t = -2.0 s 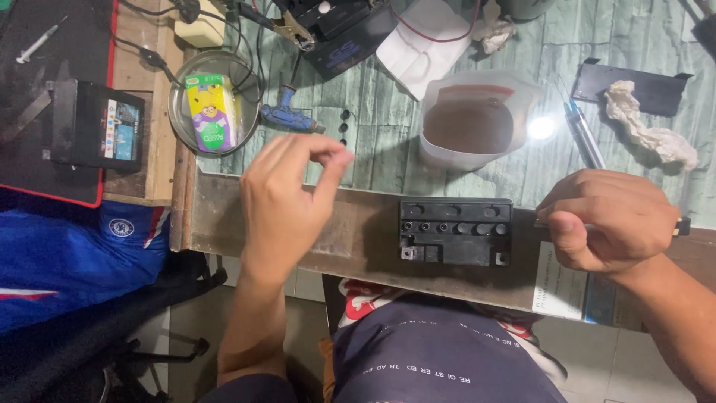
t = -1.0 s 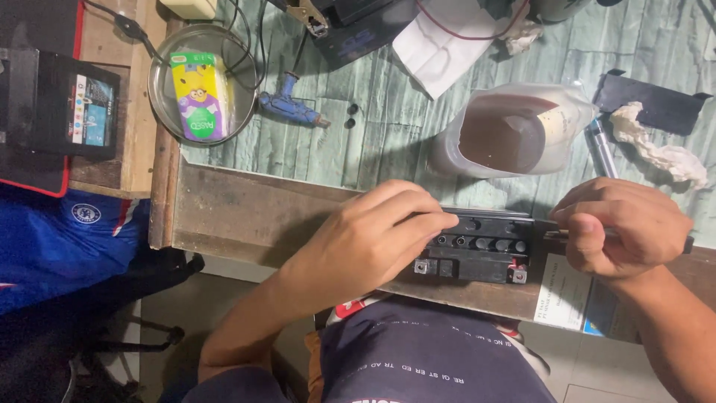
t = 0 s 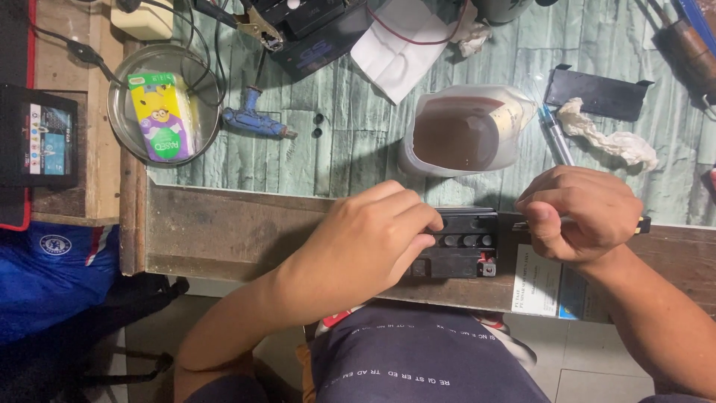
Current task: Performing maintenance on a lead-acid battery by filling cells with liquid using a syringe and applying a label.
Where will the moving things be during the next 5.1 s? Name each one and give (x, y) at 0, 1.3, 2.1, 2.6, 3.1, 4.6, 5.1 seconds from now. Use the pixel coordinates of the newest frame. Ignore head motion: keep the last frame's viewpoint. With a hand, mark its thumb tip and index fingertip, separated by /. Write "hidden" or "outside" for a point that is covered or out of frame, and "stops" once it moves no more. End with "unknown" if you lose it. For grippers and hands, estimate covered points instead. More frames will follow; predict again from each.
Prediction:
small black cell cap: (317, 132) (317, 132) (316, 148) hidden hidden (414, 242) (414, 242)
left hand: (432, 237)/(429, 233) (328, 144)/(312, 131) (334, 147)/(335, 161) (403, 233)/(398, 245) (413, 234)/(398, 259) (383, 192)/(382, 193) (327, 122)/(325, 108)
right hand: (538, 200)/(529, 209) (542, 208)/(540, 216) (517, 215)/(519, 216) (518, 220)/(514, 219) (516, 219)/(513, 219) (519, 224)/(516, 220) (510, 215)/(519, 216)

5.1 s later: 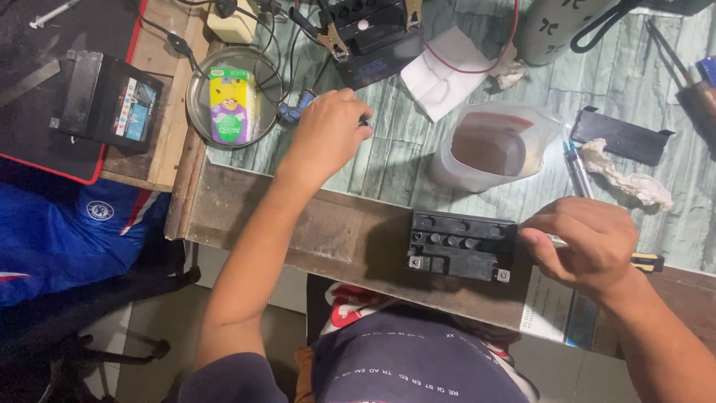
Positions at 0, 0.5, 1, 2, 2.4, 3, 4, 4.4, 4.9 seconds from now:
left hand: (369, 130)/(368, 117) (403, 215)/(428, 219) (410, 225)/(414, 238) (406, 219)/(403, 236) (409, 224)/(396, 248) (402, 223)/(399, 246) (403, 224)/(402, 252) (409, 222)/(415, 242) (400, 220)/(409, 241)
right hand: (526, 226)/(534, 231) (522, 226)/(532, 231) (524, 226)/(531, 231) (541, 233)/(541, 232) (540, 229)/(539, 232) (535, 227)/(535, 234) (530, 223)/(532, 231) stops

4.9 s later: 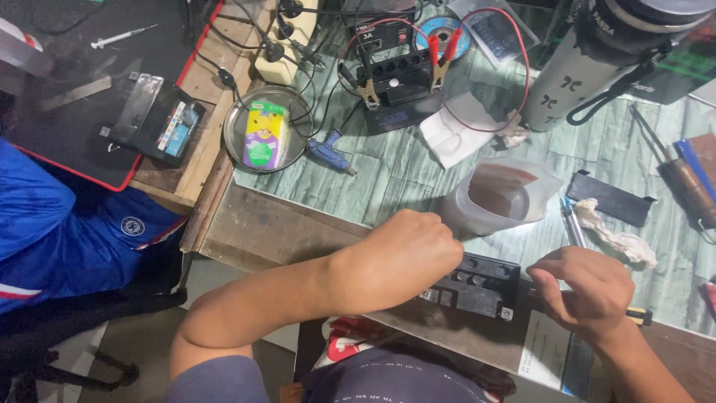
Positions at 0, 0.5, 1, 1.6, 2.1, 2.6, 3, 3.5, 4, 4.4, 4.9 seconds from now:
small black lead-acid battery: (473, 285) (473, 285) (473, 285) (473, 285) (473, 285) (473, 285) (464, 274) (466, 280) (466, 280) (458, 279) (451, 289)
black battery cover with yellow label: (611, 198) (611, 198) (611, 198) (607, 196) (641, 204) (485, 282) (459, 263) (461, 264) (466, 264) (466, 269) (459, 274)
left hand: (416, 251)/(425, 272) (428, 251)/(434, 252) (394, 151)/(390, 149) (384, 146)/(366, 159) (374, 135)/(356, 151) (406, 224)/(397, 225) (425, 275)/(425, 239) (435, 271)/(430, 244) (430, 264)/(440, 232) (436, 267)/(449, 243) (451, 315)/(441, 255)
right hand: (536, 268)/(538, 274) (540, 261)/(540, 268) (587, 235)/(581, 245) (603, 214)/(624, 196) (643, 221)/(659, 212) (500, 298)/(505, 294) (479, 285)/(468, 280) (479, 282)/(480, 269) (481, 276)/(495, 242) (501, 272)/(500, 250) (664, 193)/(690, 165)

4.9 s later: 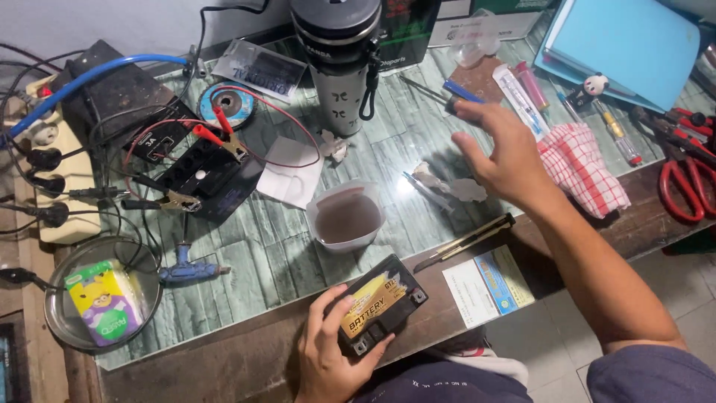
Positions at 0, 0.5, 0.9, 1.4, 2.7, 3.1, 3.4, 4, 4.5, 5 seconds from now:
small black lead-acid battery: (378, 307) (382, 298) (383, 294) (381, 296) (381, 292) (375, 298) (372, 294) (384, 294) stops
wooden-handled metal tool: (450, 105) (502, 118) (465, 287) (439, 292) (395, 317) (401, 332) (399, 307) (432, 271) (474, 296) (482, 266)
left hand: (390, 332)/(345, 295) (390, 332)/(347, 297) (384, 329)/(350, 297) (389, 337)/(346, 299) (361, 370)/(332, 352) (344, 386)/(337, 377) (344, 384)/(343, 374) (391, 366)/(326, 319) (384, 341)/(314, 305) (391, 334)/(351, 313)
right hand: (455, 135)/(456, 106) (489, 124)/(496, 108) (437, 304)/(460, 276) (410, 310)/(414, 285) (365, 339)/(365, 313) (372, 349)/(374, 318) (368, 328)/(368, 312) (407, 288)/(418, 269) (433, 299)/(450, 283) (492, 289)/(487, 235)

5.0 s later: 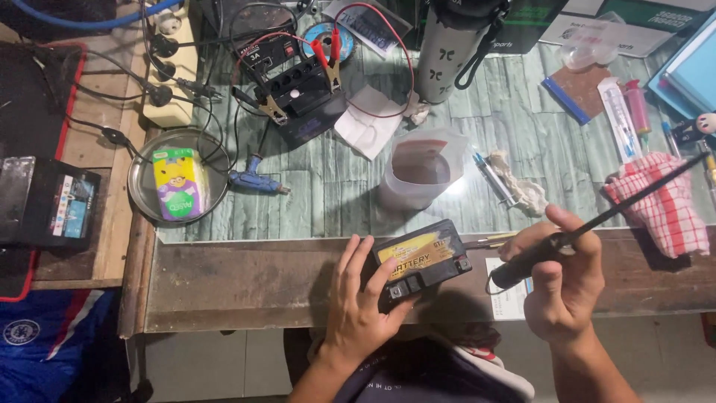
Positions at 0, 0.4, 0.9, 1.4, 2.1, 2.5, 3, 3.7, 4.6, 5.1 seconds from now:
small black lead-acid battery: (421, 262) (417, 264) (429, 267) (443, 271) (439, 270) (436, 269) (438, 274) (414, 274) (327, 270) (335, 260)
wooden-handled metal tool: (543, 251) (571, 245) (652, 322) (602, 279) (539, 246) (535, 326) (585, 320) (523, 153) stops
translucent plastic pitcher: (422, 168) (422, 168) (422, 168) (422, 168) (422, 168) (422, 168) (422, 168) (422, 168) (437, 173) (571, 88)
left hand: (420, 298)/(392, 262) (404, 298)/(389, 266) (452, 315)/(407, 268) (436, 295)/(412, 231) (418, 302)/(406, 232) (395, 292)/(405, 233) (440, 319)/(419, 246) (417, 310)/(395, 275) (335, 290)/(280, 242) (337, 289)/(302, 241)
right hand: (550, 270)/(558, 221) (562, 255)/(619, 207) (599, 311)/(619, 268) (564, 293)/(558, 256) (502, 266)/(513, 229) (508, 353)/(518, 311) (543, 295)/(542, 268) (529, 123)/(533, 110) (448, 183)/(461, 181) (579, 93)/(603, 92)

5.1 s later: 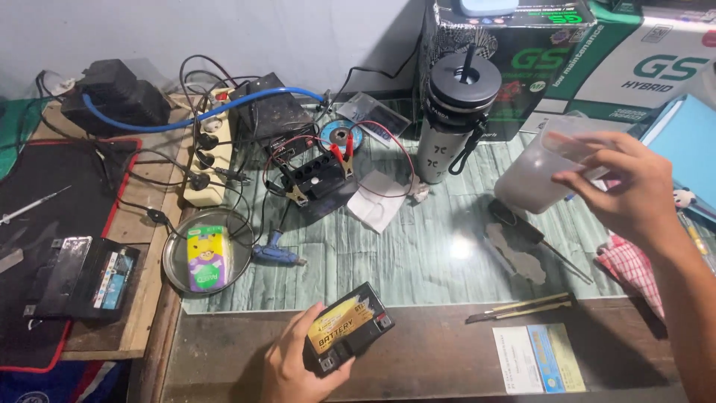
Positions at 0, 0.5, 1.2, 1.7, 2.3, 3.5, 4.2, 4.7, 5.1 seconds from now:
small black lead-acid battery: (348, 327) (363, 318) (367, 317) (377, 297) (377, 290) (376, 294) stops
translucent plastic pitcher: (548, 168) (516, 144) stops
small crumpled tissue: (418, 190) (418, 190) (418, 190) (418, 185) (327, 291) hidden (418, 245) stops
red alligator clamp: (345, 156) (345, 156) (345, 156) (345, 156) (345, 156) (345, 156) (354, 133) (373, 147) hidden
black alligator clamp: (294, 194) (294, 194) (294, 194) (294, 194) (294, 194) (294, 194) (294, 194) (287, 194) (286, 173)
left hand: (350, 356)/(318, 308) (365, 350)/(341, 304) (364, 347)/(347, 298) (378, 327)/(343, 258) (375, 335)/(354, 268) (373, 331)/(352, 275) (370, 341)/(350, 273) (306, 211)/(275, 196) (313, 161)/(300, 168)
right hand: (553, 175)/(573, 175) (522, 148)/(537, 149) (512, 175)/(521, 167) (424, 203)/(417, 192) (331, 306)/(334, 307) (361, 209)/(364, 188) (342, 137)/(348, 119) (348, 159)/(376, 135) (326, 206)/(315, 188)

